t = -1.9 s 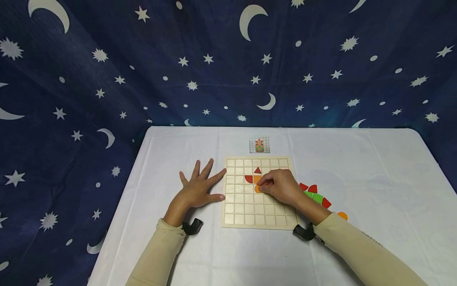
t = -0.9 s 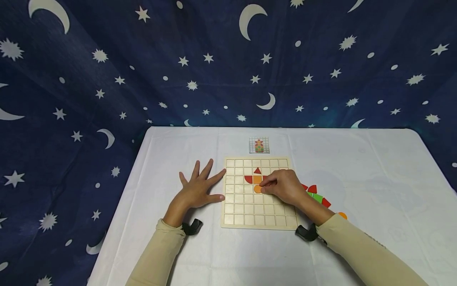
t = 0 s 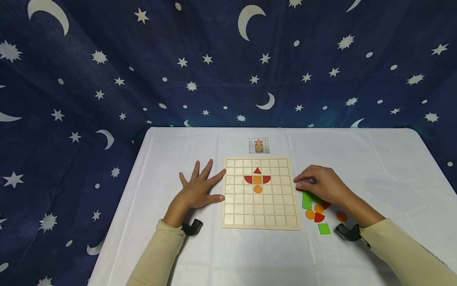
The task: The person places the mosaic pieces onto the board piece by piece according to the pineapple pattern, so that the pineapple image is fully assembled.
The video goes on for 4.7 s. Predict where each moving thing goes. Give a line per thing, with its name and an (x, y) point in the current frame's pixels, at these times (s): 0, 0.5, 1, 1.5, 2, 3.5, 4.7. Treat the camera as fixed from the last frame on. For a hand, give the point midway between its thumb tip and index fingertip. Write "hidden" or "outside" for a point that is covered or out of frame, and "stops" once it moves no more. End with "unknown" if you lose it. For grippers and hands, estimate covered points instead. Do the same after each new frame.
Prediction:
red quarter-circle tile: (302, 187) (301, 187) (300, 189) (299, 187) (290, 179) (267, 188) (266, 190)
right hand: (297, 185) (304, 189) (302, 192) (301, 189) (287, 180) (269, 188) (269, 190)

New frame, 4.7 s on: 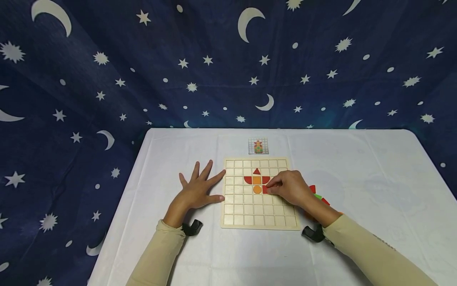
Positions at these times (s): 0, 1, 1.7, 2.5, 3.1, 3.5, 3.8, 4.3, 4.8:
red quarter-circle tile: (312, 189) (312, 189) (311, 188) (284, 185) (258, 187) (250, 190) stops
right hand: (269, 190) (305, 181) (314, 191) (285, 183) (261, 186) (254, 188) stops

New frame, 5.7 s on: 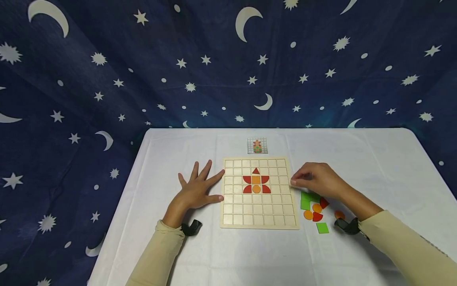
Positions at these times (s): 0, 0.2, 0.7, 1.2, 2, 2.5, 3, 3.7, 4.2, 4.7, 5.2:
green square tile: (306, 196) (306, 196) (305, 197) (301, 189) (263, 195) (258, 199) stops
right hand: (294, 184) (303, 191) (307, 198) (302, 193) (266, 196) (262, 199) (262, 199) (260, 199) (263, 197) (293, 183) (319, 201)

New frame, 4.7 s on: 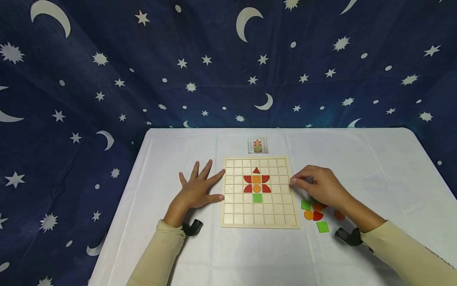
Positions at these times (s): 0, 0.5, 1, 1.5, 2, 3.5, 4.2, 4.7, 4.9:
orange circle tile: (318, 208) (318, 208) (316, 206) (320, 204) (303, 191) (269, 198) stops
right hand: (293, 183) (319, 200) (317, 208) (322, 206) (302, 191) (270, 198) stops

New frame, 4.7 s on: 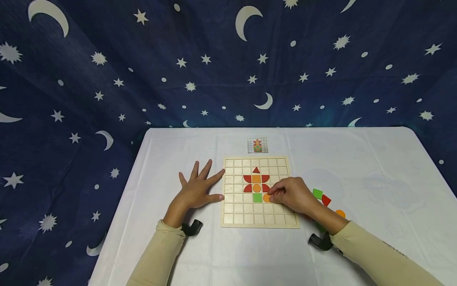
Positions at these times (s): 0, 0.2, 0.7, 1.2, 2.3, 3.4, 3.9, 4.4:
orange circle tile: (309, 214) (309, 214) (309, 214) (309, 214) (308, 211) (299, 195) (271, 194) (259, 190)
right hand: (271, 198) (271, 198) (277, 193) (294, 195) (311, 215) (299, 199) (273, 193) (260, 190)

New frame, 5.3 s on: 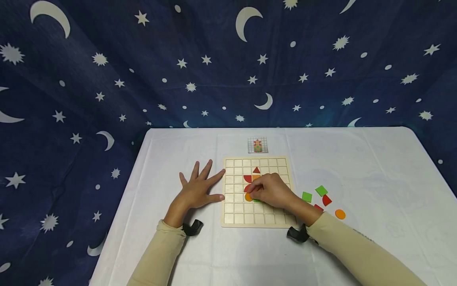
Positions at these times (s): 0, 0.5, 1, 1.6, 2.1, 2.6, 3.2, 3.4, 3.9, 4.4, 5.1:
orange circle tile: (340, 214) (340, 214) (340, 214) (340, 214) (340, 214) (340, 214) (340, 214) (340, 214) (339, 212) (333, 204) (290, 195)
right hand: (251, 196) (250, 197) (250, 199) (265, 188) (303, 186) (324, 194) (326, 193) (332, 199) (340, 215) (333, 206) (291, 196)

